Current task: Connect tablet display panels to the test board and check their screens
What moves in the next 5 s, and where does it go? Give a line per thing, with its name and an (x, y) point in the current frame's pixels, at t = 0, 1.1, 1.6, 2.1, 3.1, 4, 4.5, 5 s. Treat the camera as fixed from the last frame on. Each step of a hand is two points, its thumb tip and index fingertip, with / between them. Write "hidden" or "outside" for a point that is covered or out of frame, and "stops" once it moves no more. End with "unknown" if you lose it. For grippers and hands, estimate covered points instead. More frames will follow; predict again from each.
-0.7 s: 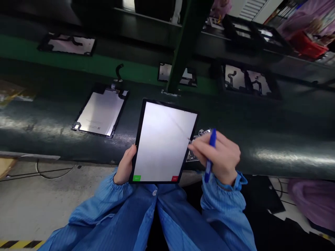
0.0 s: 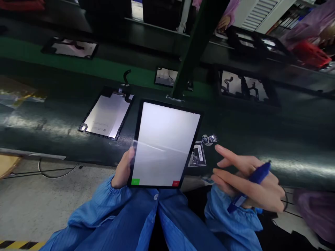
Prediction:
tablet display panel: hidden (166, 156) (165, 155) (162, 153) (153, 144) (162, 141) (149, 137) (146, 137)
blue pen: (250, 186) (208, 123) (205, 122) (208, 117) (194, 169) (172, 159) (199, 150) (201, 149)
small test circuit board: (196, 155) hidden hidden hidden (188, 160) (192, 148) stops
clear protective film: (173, 160) (146, 130) (146, 130) (169, 150) (153, 144) (162, 141) (149, 137) (146, 137)
right hand: (210, 172)/(203, 172) (201, 107)/(188, 101) (196, 107)/(185, 104) (204, 106)/(196, 112) (181, 178)/(183, 152) (161, 159)/(161, 152) (194, 141)/(191, 140) (197, 141)/(194, 141)

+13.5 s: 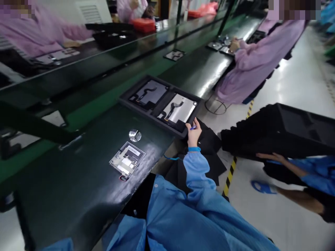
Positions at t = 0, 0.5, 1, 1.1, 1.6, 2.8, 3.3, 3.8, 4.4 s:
blue pen: (192, 128) (191, 138) (191, 137) (190, 136) (194, 142) (102, 183) (106, 174) (113, 172) (127, 157)
small test circuit board: (127, 159) (127, 159) (127, 159) (127, 159) (127, 159) (127, 159) (127, 159) (117, 159) (121, 158)
black two-slot foam tray: (161, 104) (157, 113) (159, 113) (159, 114) (155, 107) stops
tablet display panel: (177, 112) (176, 118) (175, 117) (173, 115) (44, 175) (71, 190) (64, 193) (58, 199) (76, 190)
tablet display panel: (148, 93) (142, 101) (142, 100) stops
right hand: (187, 122)/(193, 116) (184, 131)/(192, 124) (184, 131)/(192, 124) (184, 131)/(192, 124) (166, 137)/(169, 129) (85, 188)/(99, 186) (82, 178)/(85, 165) (97, 179)/(95, 172) (112, 157)/(113, 155)

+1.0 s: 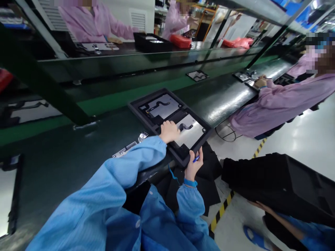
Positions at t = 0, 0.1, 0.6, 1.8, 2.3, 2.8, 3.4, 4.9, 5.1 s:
blue pen: (196, 159) (195, 158) (200, 167) (100, 177) (108, 170) (116, 171) (130, 159) (113, 172) (114, 162)
small test circuit board: (126, 151) (126, 151) (126, 151) (126, 151) (126, 151) (119, 158) (123, 157) (83, 168) (83, 168)
black two-slot foam tray: (171, 124) (171, 124) (169, 118) stops
tablet display panel: (186, 135) (186, 132) (56, 153) (69, 173) (63, 174) (58, 180) (73, 174) (70, 176) (58, 168)
left hand: (178, 130)/(175, 127) (181, 125)/(180, 127) (24, 180)/(21, 170) (61, 188)/(63, 185) (79, 195)/(82, 198) (94, 178)/(98, 172) (107, 169)/(109, 165) (47, 206)/(33, 193) (11, 212)/(18, 182)
right hand: (191, 150)/(200, 146) (191, 150)/(200, 146) (174, 152)/(177, 145) (83, 176)/(96, 179) (86, 167)/(91, 154) (98, 172)/(99, 165) (117, 154)/(118, 151) (104, 190)/(93, 163) (97, 170)/(98, 146)

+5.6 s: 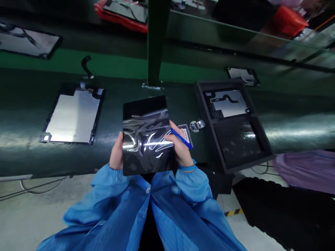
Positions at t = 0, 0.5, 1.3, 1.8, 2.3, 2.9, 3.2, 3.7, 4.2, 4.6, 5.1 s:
blue pen: (181, 138) (188, 137) (172, 148) (173, 148) (190, 127) (215, 177) (214, 180) (196, 111) (187, 109) (181, 107) (182, 107)
tablet display panel: (148, 135) (131, 136) (140, 139) (141, 138) (149, 143) (149, 146) (147, 145) (154, 150) (152, 149) (154, 145) (156, 146)
clear protective film: (148, 135) (131, 136) (140, 139) (141, 138) (148, 144) (152, 157) (152, 162) (147, 139) (105, 101) (119, 106) (118, 104)
left hand: (124, 130)/(137, 131) (110, 132)/(119, 128) (115, 134)/(134, 132) (114, 137)/(131, 132) (119, 140)/(134, 139) (111, 147)/(128, 148) (108, 144)/(127, 146) (137, 145)/(147, 146) (131, 135)/(142, 132) (133, 129)/(145, 127) (134, 129)/(148, 128)
right hand: (167, 131)/(165, 119) (183, 130)/(180, 131) (158, 144)/(171, 117) (155, 148)/(175, 119) (179, 116)/(178, 113) (188, 163)/(186, 164) (190, 166)/(188, 169) (170, 103)/(171, 98) (180, 98)/(171, 86) (177, 95)/(167, 92) (178, 95)/(167, 92)

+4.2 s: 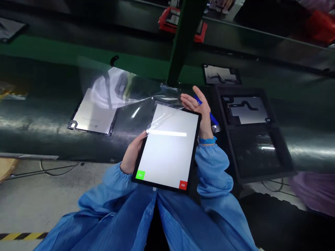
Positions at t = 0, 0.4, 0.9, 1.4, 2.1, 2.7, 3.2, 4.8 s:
blue pen: (207, 112) (200, 110) (201, 110) (200, 110) (218, 112) (170, 154) (201, 144) (180, 144)
small test circuit board: (196, 140) (196, 140) (196, 140) (196, 140) (196, 140) (196, 140) (188, 142) (189, 141)
tablet display panel: (167, 147) (168, 144) (170, 145) (171, 144) (162, 137) (162, 138) (149, 135) (149, 137)
clear protective film: (131, 98) (139, 103) (139, 101) (141, 103) (162, 137) (162, 138) (149, 135) (149, 137)
left hand: (149, 131)/(159, 130) (150, 126)/(162, 126) (151, 126)/(164, 127) (151, 126)/(164, 126) (143, 128)/(153, 127) (141, 129)/(154, 128) (127, 130)/(135, 127) (129, 130)/(140, 124)
right hand: (204, 100)/(194, 88) (198, 98)/(186, 94) (200, 98)/(186, 93) (197, 99)/(186, 94) (221, 104)/(210, 95) (160, 146)/(159, 143) (194, 136)/(191, 135) (179, 145)/(182, 138)

